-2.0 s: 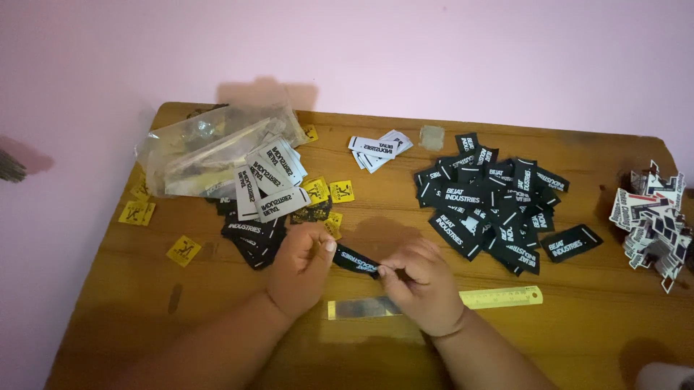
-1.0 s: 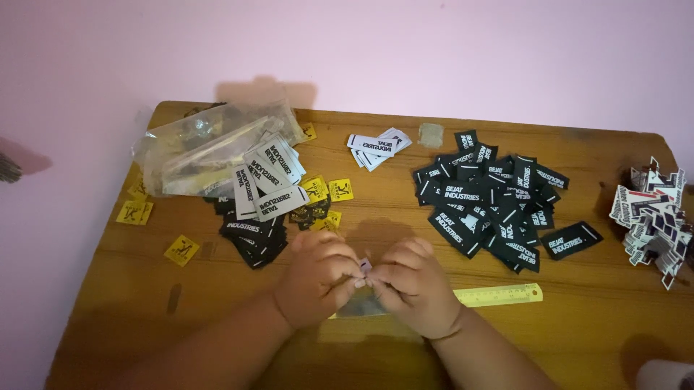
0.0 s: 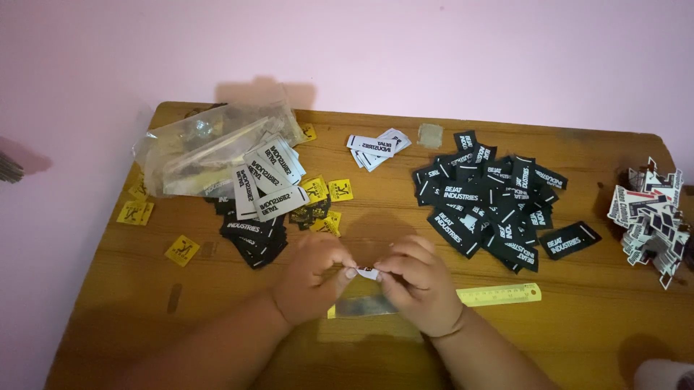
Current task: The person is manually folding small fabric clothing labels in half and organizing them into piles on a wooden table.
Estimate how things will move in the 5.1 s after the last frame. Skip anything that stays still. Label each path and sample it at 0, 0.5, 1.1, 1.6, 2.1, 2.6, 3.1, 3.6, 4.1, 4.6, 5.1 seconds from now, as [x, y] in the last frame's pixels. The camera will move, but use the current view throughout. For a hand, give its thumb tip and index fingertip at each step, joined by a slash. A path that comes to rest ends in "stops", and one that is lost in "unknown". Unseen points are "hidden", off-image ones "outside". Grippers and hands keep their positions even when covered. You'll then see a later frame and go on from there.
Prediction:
black fabric label: [368, 272] [363, 280] [362, 262] [366, 277] [359, 270] [363, 272] [364, 278] [359, 260] [363, 274] [363, 293] [359, 277]
left hand: [354, 268]/[354, 274] [359, 282]/[358, 287] [334, 246]/[333, 255] [358, 283]/[363, 280] [363, 283]/[364, 275] [349, 267]/[346, 276] [359, 284]/[362, 265] [332, 246]/[334, 248] [360, 276]/[366, 276] [360, 280]/[361, 273] [353, 263]/[349, 277]
right hand: [378, 274]/[376, 267] [368, 279]/[366, 282] [388, 262]/[387, 267] [369, 280]/[372, 278] [369, 281]/[369, 279] [368, 283]/[372, 264] [367, 278]/[364, 277] [378, 267]/[376, 266] [368, 275]/[370, 276] stops

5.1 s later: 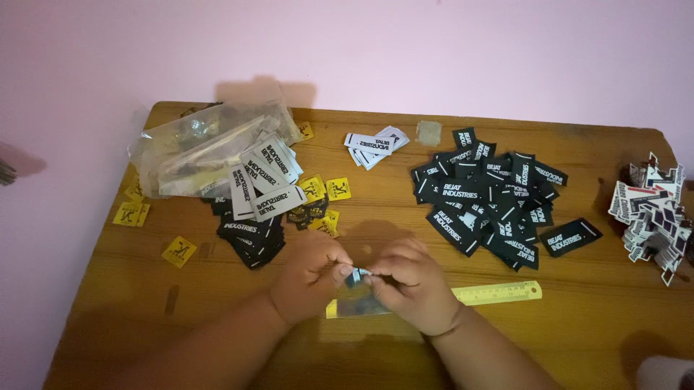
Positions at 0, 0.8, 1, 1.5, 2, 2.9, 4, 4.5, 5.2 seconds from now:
black fabric label: [357, 276] [357, 265] [360, 266] [363, 271] [357, 283] [414, 208] [514, 212] stops
black fabric label: hidden hidden hidden hidden hidden hidden hidden [335, 229] [359, 259]
left hand: [350, 263]/[347, 276] [336, 258]/[336, 256] [341, 254]/[340, 260] [351, 272]/[354, 276] [359, 284]/[357, 283] [337, 258]/[336, 244] [285, 216]/[286, 200] [320, 228]/[330, 243] [343, 260]/[351, 256]
right hand: [365, 279]/[367, 278] [374, 271]/[376, 271] [379, 268]/[381, 268] [373, 274]/[368, 269] [367, 276]/[367, 279] [425, 247]/[417, 224] [358, 324]/[348, 306] [361, 288]/[361, 257] [381, 265]/[374, 261]

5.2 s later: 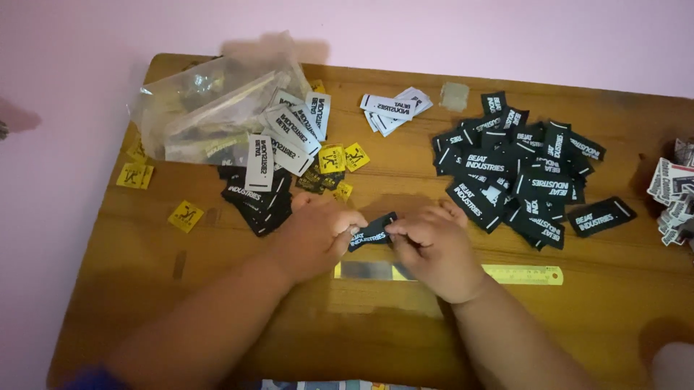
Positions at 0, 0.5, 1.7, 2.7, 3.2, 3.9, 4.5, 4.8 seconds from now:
black fabric label: [372, 231] [378, 236] [366, 247] [370, 249] stops
left hand: [355, 230]/[363, 226] [354, 239]/[365, 235] [354, 249]/[339, 239] [350, 266]/[351, 252] [351, 265]/[345, 253] [349, 267]/[348, 253] [348, 265]/[362, 236] [355, 258]/[358, 235]
right hand: [396, 237]/[388, 234] [399, 236]/[401, 201] [390, 257]/[386, 245] [399, 256]/[392, 250] [398, 259]/[393, 251] [395, 267]/[393, 253] [394, 271]/[388, 247] [391, 272]/[385, 240]

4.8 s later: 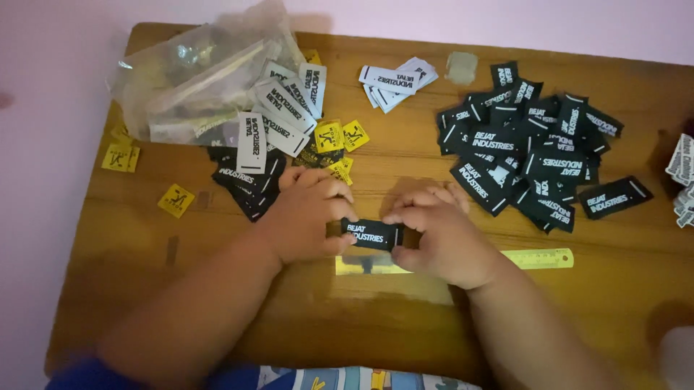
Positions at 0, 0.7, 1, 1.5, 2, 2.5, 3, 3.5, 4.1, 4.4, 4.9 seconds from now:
black fabric label: [371, 234] [379, 237] [368, 237] [373, 236] [372, 205] [384, 227] [381, 215] [374, 212] [380, 213] [376, 214] [375, 224]
left hand: [354, 242]/[357, 218] [372, 240]/[356, 240] [369, 244]/[367, 231] [363, 235]/[361, 237] [344, 203]/[345, 202] [361, 224]/[369, 227] [361, 218]/[361, 218] [368, 241]/[371, 233] [366, 245]/[368, 243] [369, 241]/[369, 237] [359, 232]/[358, 239]
right hand: [391, 256]/[385, 223] [376, 242]/[381, 231] [373, 242]/[377, 239] [381, 240]/[379, 240] [415, 211]/[413, 208] [380, 236]/[384, 192] [405, 218]/[398, 211] [386, 231]/[379, 238] [374, 239]/[381, 239] [380, 237]/[377, 246] [388, 237]/[387, 231]

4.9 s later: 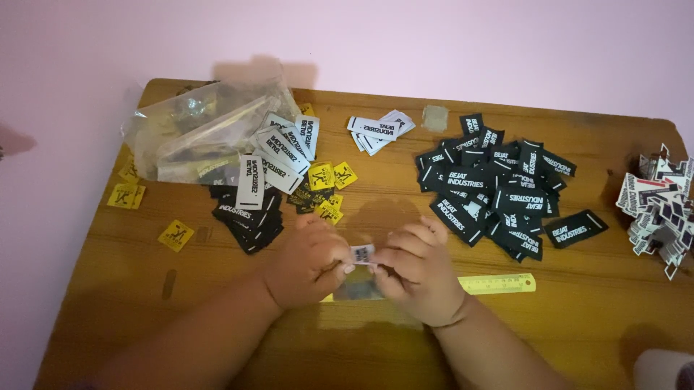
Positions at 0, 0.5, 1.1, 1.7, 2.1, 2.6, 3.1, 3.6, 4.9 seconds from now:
left hand: [348, 263]/[347, 269] [353, 279]/[356, 269] [339, 263]/[342, 266] [335, 240]/[335, 231] [355, 265]/[353, 267] [354, 264]/[351, 268] [349, 253]/[349, 251] [355, 258]/[352, 256] [355, 271]/[355, 272]
right hand: [374, 267]/[374, 261] [369, 268]/[364, 265] [368, 266]/[366, 264] [375, 256]/[377, 254] [367, 265]/[369, 265] [379, 263]/[383, 268] [401, 245]/[400, 243] [378, 262]/[381, 253] [362, 272]/[365, 267]

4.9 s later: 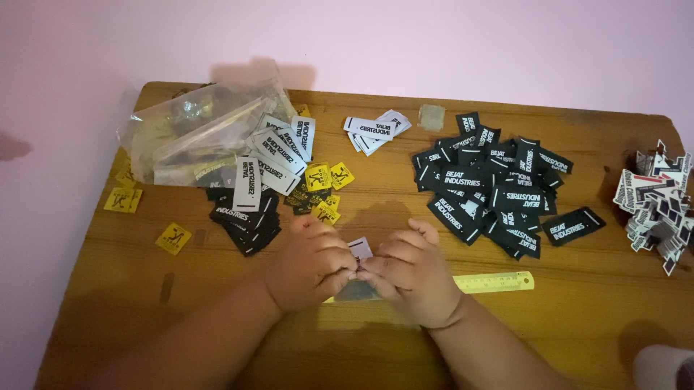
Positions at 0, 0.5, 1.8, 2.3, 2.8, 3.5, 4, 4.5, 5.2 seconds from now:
black fabric label: [360, 252] [361, 256] [359, 267] [352, 248] [357, 261] [364, 253] [361, 260] [359, 266] [362, 261]
left hand: [353, 271]/[352, 272] [353, 275]/[354, 268] [356, 273]/[356, 270] [332, 239]/[332, 241] [353, 267]/[354, 252] [342, 255]/[343, 261] [346, 267]/[350, 262] [338, 269]/[343, 271] [350, 265]/[349, 263]
right hand: [360, 272]/[362, 267] [363, 270]/[365, 269] [366, 268]/[363, 269] [371, 258]/[374, 256] [367, 265]/[367, 265] [378, 256]/[382, 259] [365, 267]/[369, 266] [371, 267]/[374, 266] [374, 266]/[376, 264]

